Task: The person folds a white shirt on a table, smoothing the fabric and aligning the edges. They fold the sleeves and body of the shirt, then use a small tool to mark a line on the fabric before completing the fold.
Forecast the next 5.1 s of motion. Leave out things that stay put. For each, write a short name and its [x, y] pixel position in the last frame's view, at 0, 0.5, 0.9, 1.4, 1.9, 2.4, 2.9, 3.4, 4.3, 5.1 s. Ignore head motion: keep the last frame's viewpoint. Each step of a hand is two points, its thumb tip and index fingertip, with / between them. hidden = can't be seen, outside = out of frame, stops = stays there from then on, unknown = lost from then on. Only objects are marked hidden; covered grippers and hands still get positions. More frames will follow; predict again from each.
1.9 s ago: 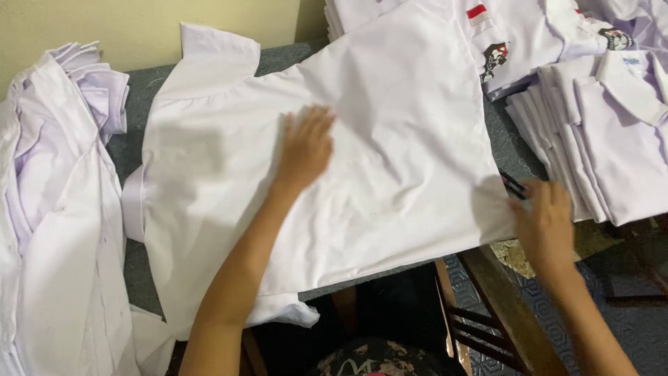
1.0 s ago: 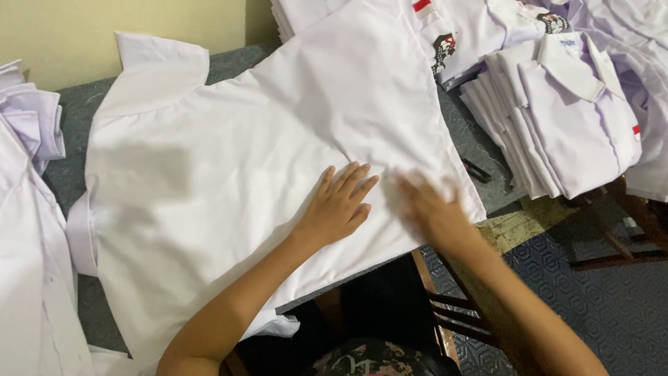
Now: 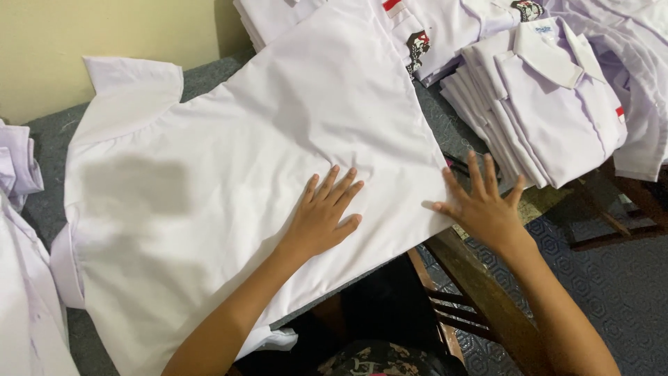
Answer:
white short-sleeved shirt: [250, 183] [254, 178] [254, 176] [256, 172] [259, 170] [259, 170] [274, 190] [277, 181] [286, 182] [288, 180]
left hand: [358, 219]/[361, 183] [308, 177]/[294, 141] [302, 172]/[286, 144] [302, 172]/[287, 144] [302, 172]/[287, 144] [303, 171]/[288, 143] [272, 156]/[267, 134] [268, 156]/[265, 135] [203, 144]/[193, 123] [176, 221]/[146, 189]
right hand: [431, 207]/[444, 175] [340, 186]/[329, 148] [397, 113]/[430, 76] [393, 116]/[423, 81] [439, 66]/[436, 64] [444, 69]/[425, 83] [270, 44]/[262, 28] [246, 28]/[254, 32] [239, 200]/[227, 172] [337, 251]/[319, 242]

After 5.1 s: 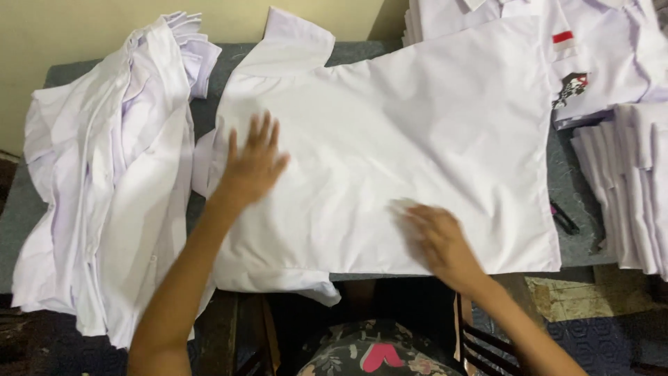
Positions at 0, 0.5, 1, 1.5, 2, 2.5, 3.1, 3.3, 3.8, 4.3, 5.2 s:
white short-sleeved shirt: [386, 162] [382, 160] [373, 161] [371, 164] [371, 163] [370, 167] [370, 167] [368, 166] [379, 159] stops
left hand: [287, 158]/[278, 124] [233, 213]/[222, 187] [235, 217]/[220, 190] stops
right hand: [414, 236]/[401, 222] [249, 251]/[245, 221] [307, 262]/[297, 242] [451, 232]/[447, 212] [504, 230]/[514, 213] [560, 222]/[555, 226] [578, 228]/[580, 225] [582, 233]/[618, 224] [358, 239]/[353, 234] [272, 288]/[258, 260] [314, 291]/[301, 284]

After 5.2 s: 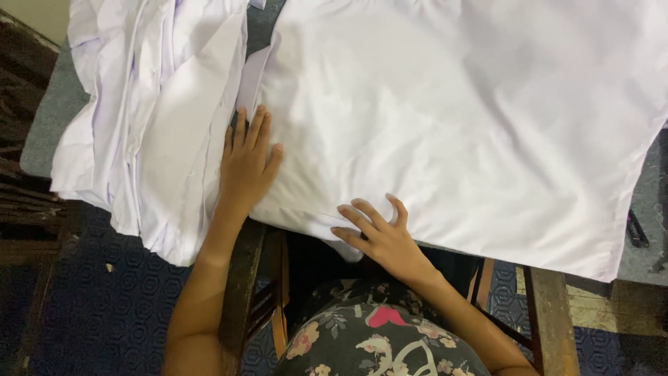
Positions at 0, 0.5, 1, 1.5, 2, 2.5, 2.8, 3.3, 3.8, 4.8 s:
right hand: [349, 239]/[338, 229] [366, 223]/[359, 217] [392, 187]/[371, 179] [365, 209]/[358, 191] [368, 206]/[364, 204] [396, 241]/[378, 237] [382, 270]/[372, 269] [358, 253]/[353, 245] [368, 262]/[359, 222] [349, 262]/[349, 198]

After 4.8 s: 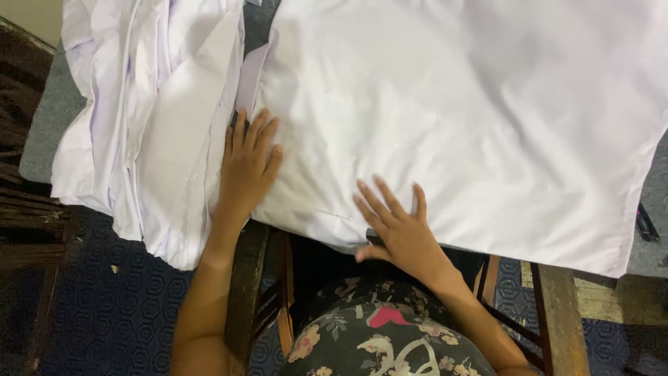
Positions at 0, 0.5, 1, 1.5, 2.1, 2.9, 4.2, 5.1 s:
white short-sleeved shirt: [447, 110] [447, 108] [446, 112] [454, 116] [455, 122] stops
left hand: [278, 147]/[277, 121] [281, 147]/[279, 119] [282, 146]/[280, 120] [283, 149]/[281, 120] [271, 150]/[269, 122] [264, 185]/[244, 205] [383, 139]/[393, 130] [311, 114]/[319, 94]
right hand: [354, 262]/[352, 198] [355, 241]/[352, 212] [384, 253]/[388, 266] [417, 232]/[417, 212] [619, 250]/[660, 244] [620, 249]/[633, 251] [442, 232]/[428, 222] [525, 218]/[519, 209]

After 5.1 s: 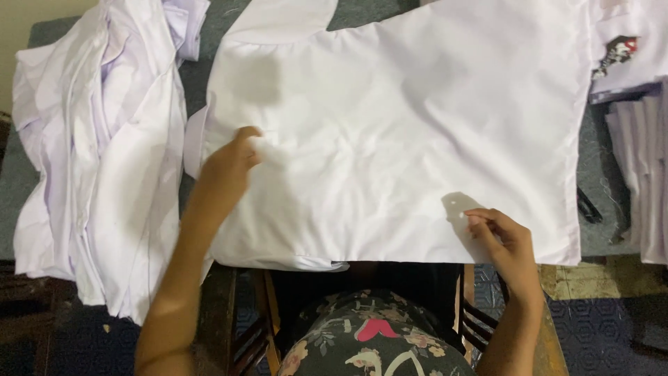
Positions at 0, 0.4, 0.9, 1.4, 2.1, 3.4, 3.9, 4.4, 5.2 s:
white short-sleeved shirt: [395, 144] [395, 144] [385, 138] [394, 143] [396, 144] [395, 115] [393, 113] [392, 113] [397, 144]
left hand: [253, 158]/[258, 138] [205, 234]/[211, 201] [198, 238]/[224, 202] [224, 273]/[235, 231] [218, 258]/[234, 237] [219, 165]/[214, 169] [230, 182]/[206, 178] [219, 178]/[198, 182] [215, 207]/[208, 194]
right hand: [473, 222]/[467, 214] [423, 215]/[411, 207] [324, 313]/[321, 303] [405, 257]/[399, 210] [513, 256]/[484, 236] [569, 136]/[579, 144] [558, 141]/[574, 149] [555, 136]/[576, 139] [564, 180]/[597, 175]

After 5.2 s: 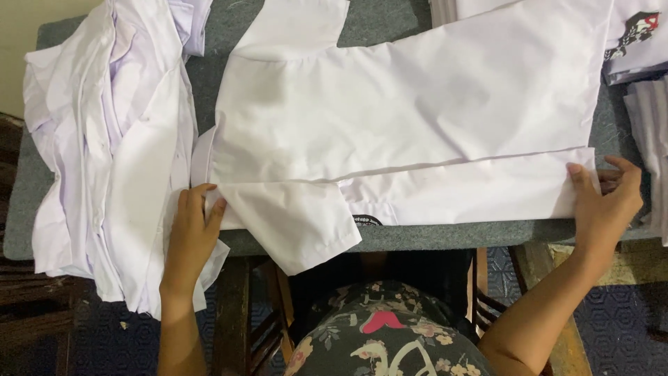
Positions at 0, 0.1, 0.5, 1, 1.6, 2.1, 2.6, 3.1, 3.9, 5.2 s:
left hand: [222, 201]/[214, 188] [223, 205]/[210, 184] [245, 223]/[263, 207] [232, 156]/[217, 146] [297, 171]/[312, 150] [323, 189]/[323, 157] [324, 191]/[308, 150] [323, 189]/[309, 150] [240, 206]/[250, 177] [214, 212]/[208, 225]
right hand: [575, 165]/[609, 159] [579, 168]/[612, 157] [569, 179]/[573, 173] [502, 192]/[494, 191] [389, 214]/[379, 209] [351, 234]/[347, 198] [392, 221]/[395, 185] [421, 178]/[422, 177] [381, 231]/[378, 216] [330, 247]/[317, 218]

